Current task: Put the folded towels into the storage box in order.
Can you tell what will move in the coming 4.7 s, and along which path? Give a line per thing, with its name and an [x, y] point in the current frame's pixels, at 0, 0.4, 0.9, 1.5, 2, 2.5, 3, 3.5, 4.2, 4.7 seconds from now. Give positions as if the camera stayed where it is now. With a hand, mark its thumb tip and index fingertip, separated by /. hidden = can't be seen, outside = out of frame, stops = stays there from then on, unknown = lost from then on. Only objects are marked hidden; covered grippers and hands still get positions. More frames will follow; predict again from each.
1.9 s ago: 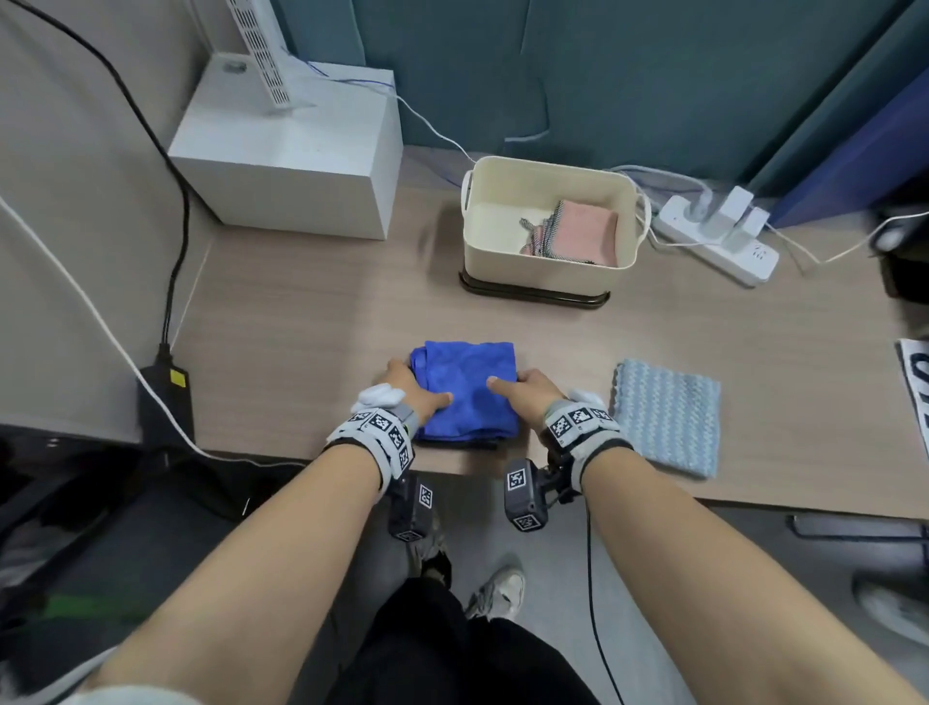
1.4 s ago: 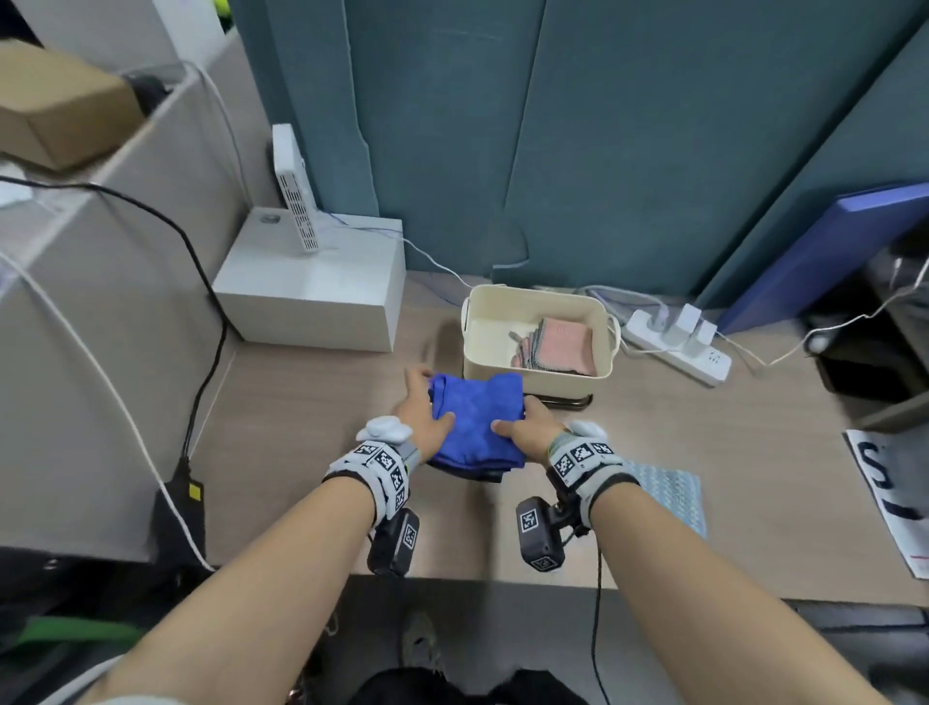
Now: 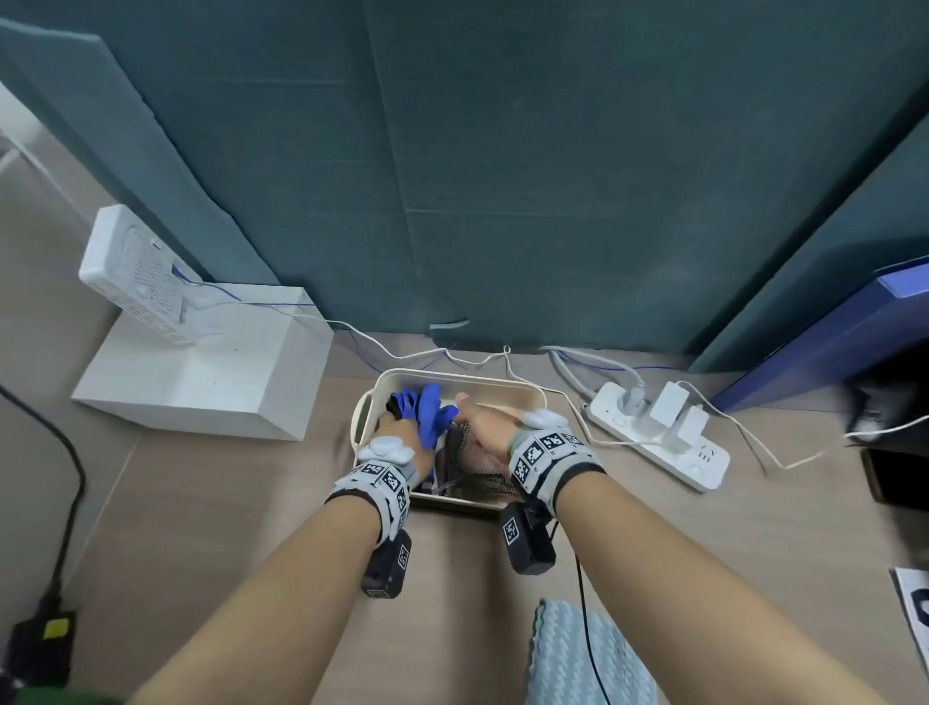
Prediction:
folded royal blue towel: [427, 413] [427, 421] [435, 428] [440, 437] [439, 439] [416, 441] stops
light blue zigzag towel: [584, 657] [584, 657] [584, 657] [584, 657] [584, 657] [584, 657] [588, 686] [561, 649] [446, 454] [488, 442]
left hand: [428, 445]/[413, 438] [440, 447]/[418, 436] [417, 462]/[417, 452] [419, 454]/[429, 416] [427, 443]/[445, 408] [471, 470]/[493, 469] [564, 669]/[556, 582] [543, 676]/[546, 590] [395, 440]/[402, 436] [464, 458]/[471, 429]
right hand: [455, 387]/[455, 419] [442, 391]/[437, 399] [446, 410]/[458, 431] [451, 407]/[466, 424] [459, 401]/[482, 415] [531, 468]/[535, 481] [615, 695]/[658, 655] [571, 677]/[575, 622] [503, 467]/[495, 430] [515, 445]/[522, 428]

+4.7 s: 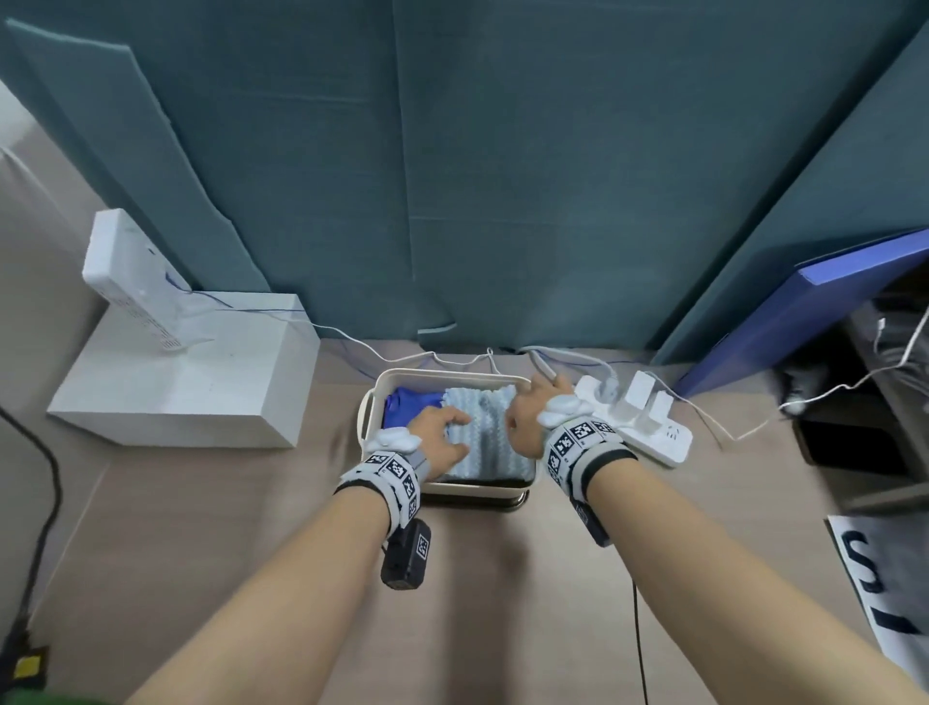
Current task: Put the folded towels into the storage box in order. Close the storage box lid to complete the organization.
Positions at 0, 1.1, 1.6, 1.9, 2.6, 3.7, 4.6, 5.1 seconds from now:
light blue zigzag towel: [486, 433] [491, 664] stops
cream storage box with handles: [450, 438] [450, 438] [454, 441] [468, 459] [451, 586] [448, 653] [452, 672] [452, 672]
dark brown box lid: [475, 503] [475, 503] [475, 503] [475, 503] [475, 503] [475, 503] [439, 477] [437, 480]
left hand: [465, 449]/[468, 422] [420, 410]/[406, 388] [385, 387]/[378, 409] [356, 391]/[386, 428] [347, 526]/[352, 564] [327, 644]/[330, 632] [376, 464]/[366, 490] [369, 461]/[364, 482]
right hand: [512, 433]/[515, 418] [524, 412]/[516, 384] [535, 415]/[539, 403] [555, 428]/[559, 417] [554, 577]/[554, 593] [554, 648]/[537, 624] [501, 466]/[513, 473] [500, 453]/[505, 467]

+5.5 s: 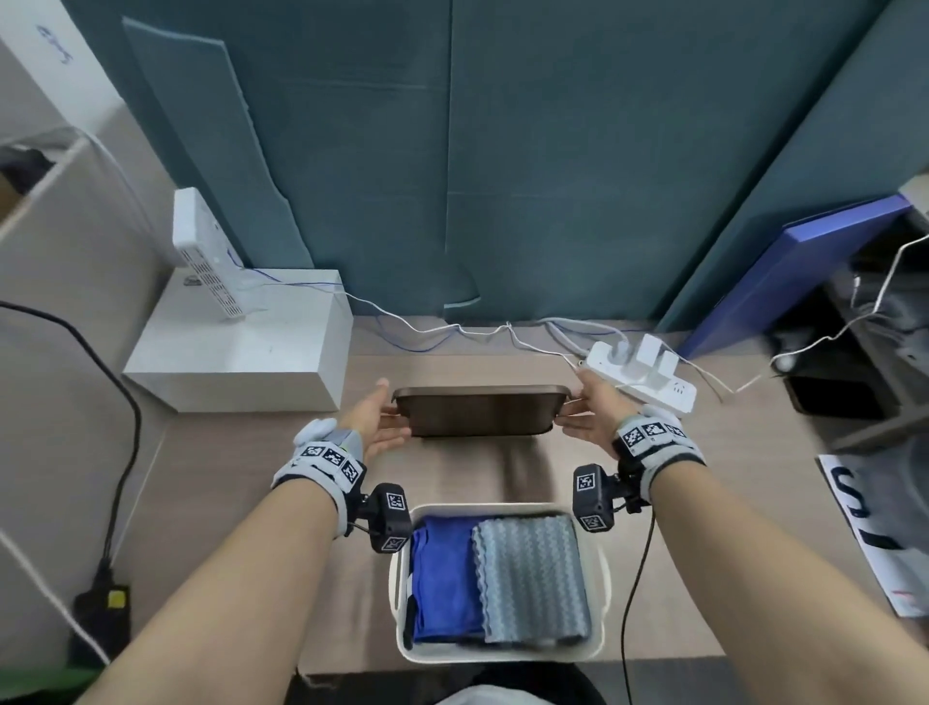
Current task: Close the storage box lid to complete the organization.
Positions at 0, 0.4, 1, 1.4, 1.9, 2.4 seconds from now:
cream storage box with handles: [499, 583] [499, 583] [499, 583] [499, 583] [492, 582] [492, 515]
dark brown box lid: [480, 410] [489, 466] [499, 572] [504, 590] [505, 597] [501, 516]
left hand: [387, 382]/[401, 408] [403, 465]/[387, 462] [402, 556]/[394, 565] [410, 587]/[395, 584] [392, 600]/[389, 594] [396, 521]/[396, 513]
right hand: [574, 373]/[562, 400] [576, 463]/[580, 454] [586, 547]/[594, 533] [588, 577]/[600, 545] [597, 581]/[596, 567] [588, 500]/[584, 491]

